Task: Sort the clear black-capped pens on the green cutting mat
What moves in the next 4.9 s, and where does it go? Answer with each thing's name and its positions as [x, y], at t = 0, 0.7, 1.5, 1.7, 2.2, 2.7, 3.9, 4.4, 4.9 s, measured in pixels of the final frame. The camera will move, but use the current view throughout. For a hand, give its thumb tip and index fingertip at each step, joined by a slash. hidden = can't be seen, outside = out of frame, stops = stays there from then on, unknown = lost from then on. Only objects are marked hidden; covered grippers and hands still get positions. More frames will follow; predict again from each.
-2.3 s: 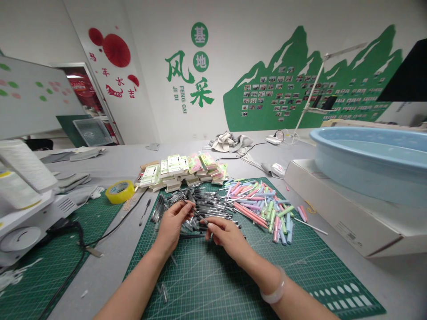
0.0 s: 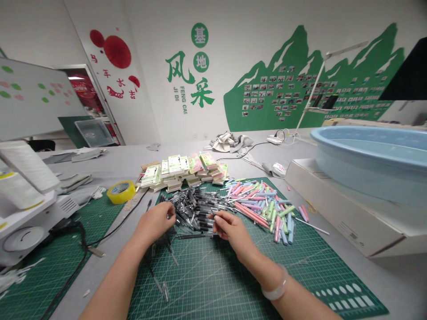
clear black-capped pen: [215, 219] [208, 226] [208, 226] [207, 225] [208, 226] [207, 227] [205, 225] [203, 227] hidden
left hand: [173, 217]/[173, 217] [198, 225]/[199, 223] [201, 224]/[203, 220] [202, 223]/[204, 217] [205, 224]/[206, 218] [204, 224]/[203, 224] [201, 224]/[201, 221] [200, 225]/[198, 223] [189, 220]/[189, 222]
right hand: [215, 216]/[209, 217] [209, 228]/[204, 224] [210, 226]/[209, 235] [211, 225]/[211, 237] [210, 226]/[211, 237] [209, 228]/[210, 239] [207, 227]/[208, 232] unknown

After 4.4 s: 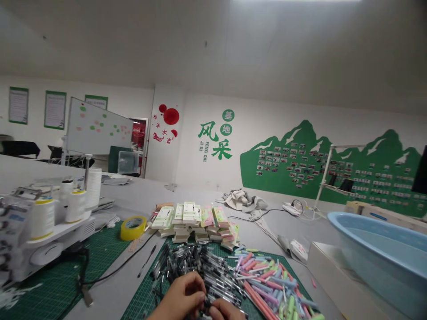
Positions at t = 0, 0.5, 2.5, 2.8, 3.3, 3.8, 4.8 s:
clear black-capped pen: [208, 302] hidden hidden [217, 297] [212, 302] [213, 302] hidden
left hand: [206, 297]/[203, 293] [197, 285]/[195, 289] [221, 286]/[234, 285] [212, 281]/[210, 282] [214, 290]/[210, 291] [191, 245]/[190, 249] [172, 268]/[171, 270]

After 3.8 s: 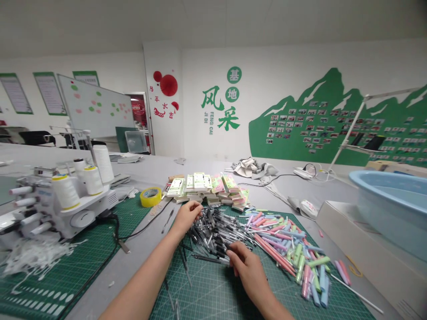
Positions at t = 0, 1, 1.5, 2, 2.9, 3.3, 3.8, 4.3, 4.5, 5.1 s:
left hand: [203, 208]/[203, 211] [189, 226]/[189, 227] [189, 225]/[187, 228] [184, 217]/[183, 222] [178, 221]/[176, 223] [180, 221]/[178, 222] [172, 218]/[172, 218] [167, 221]/[165, 221] [170, 219]/[169, 222] [173, 220]/[174, 219]

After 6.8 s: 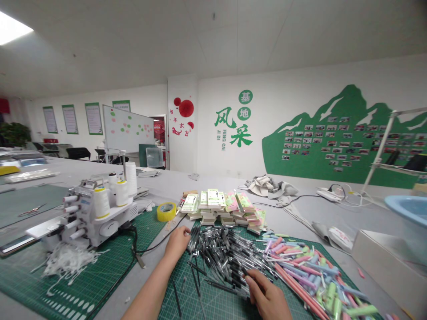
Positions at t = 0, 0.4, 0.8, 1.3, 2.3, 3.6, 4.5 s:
left hand: [186, 236]/[189, 232] [186, 240]/[188, 237] [186, 240]/[189, 237] [186, 239]/[190, 236] [186, 240]/[189, 236] [194, 242]/[193, 244] [192, 238]/[190, 242]
right hand: [247, 277]/[244, 279] [247, 277]/[244, 279] [246, 276]/[244, 281] [246, 275]/[244, 279] [247, 276]/[244, 277] [249, 286]/[243, 281] [248, 287]/[243, 282]

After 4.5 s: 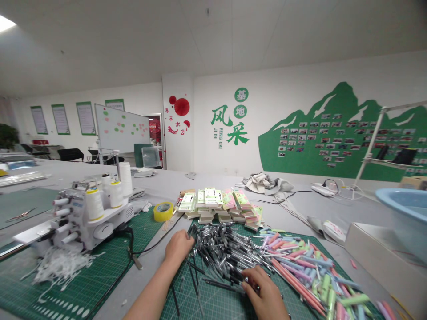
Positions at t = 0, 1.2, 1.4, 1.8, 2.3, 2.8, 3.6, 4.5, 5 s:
clear black-capped pen: hidden hidden hidden [188, 234] [220, 248] [237, 263] [238, 280] stops
left hand: [190, 237]/[188, 241] [184, 240]/[188, 235] [184, 239]/[189, 235] [183, 235]/[187, 231] [216, 252]/[219, 248] [235, 259]/[240, 259] [200, 230]/[202, 227] [188, 234]/[190, 232] [188, 234]/[190, 231]
right hand: [246, 283]/[241, 279] [246, 283]/[241, 279] [246, 283]/[241, 279] [245, 280]/[241, 276] [244, 273]/[241, 273] [240, 275]/[237, 282] [239, 279]/[238, 286] stops

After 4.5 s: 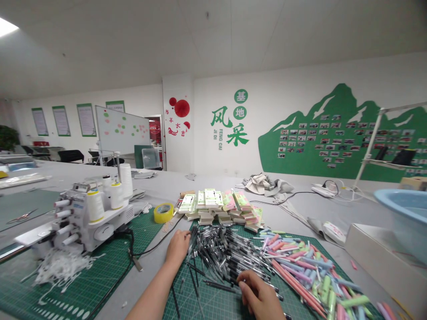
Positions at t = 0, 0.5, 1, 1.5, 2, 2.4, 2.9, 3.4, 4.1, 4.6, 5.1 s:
left hand: [188, 235]/[191, 233] [188, 235]/[191, 232] [187, 235]/[189, 231] [186, 236]/[189, 233] [188, 235]/[190, 233] [192, 233]/[195, 226] [207, 249]/[208, 249] [209, 243]/[210, 244] [200, 232]/[206, 232] [208, 235]/[212, 231] [204, 232]/[208, 229]
right hand: [240, 281]/[239, 287] [240, 282]/[239, 287] [241, 282]/[239, 288] [241, 281]/[239, 287] [242, 281]/[240, 287] [254, 275]/[249, 274] [254, 279]/[248, 275] [256, 283]/[248, 278] [254, 281]/[250, 282] [253, 282]/[250, 282] [234, 287]/[239, 293]

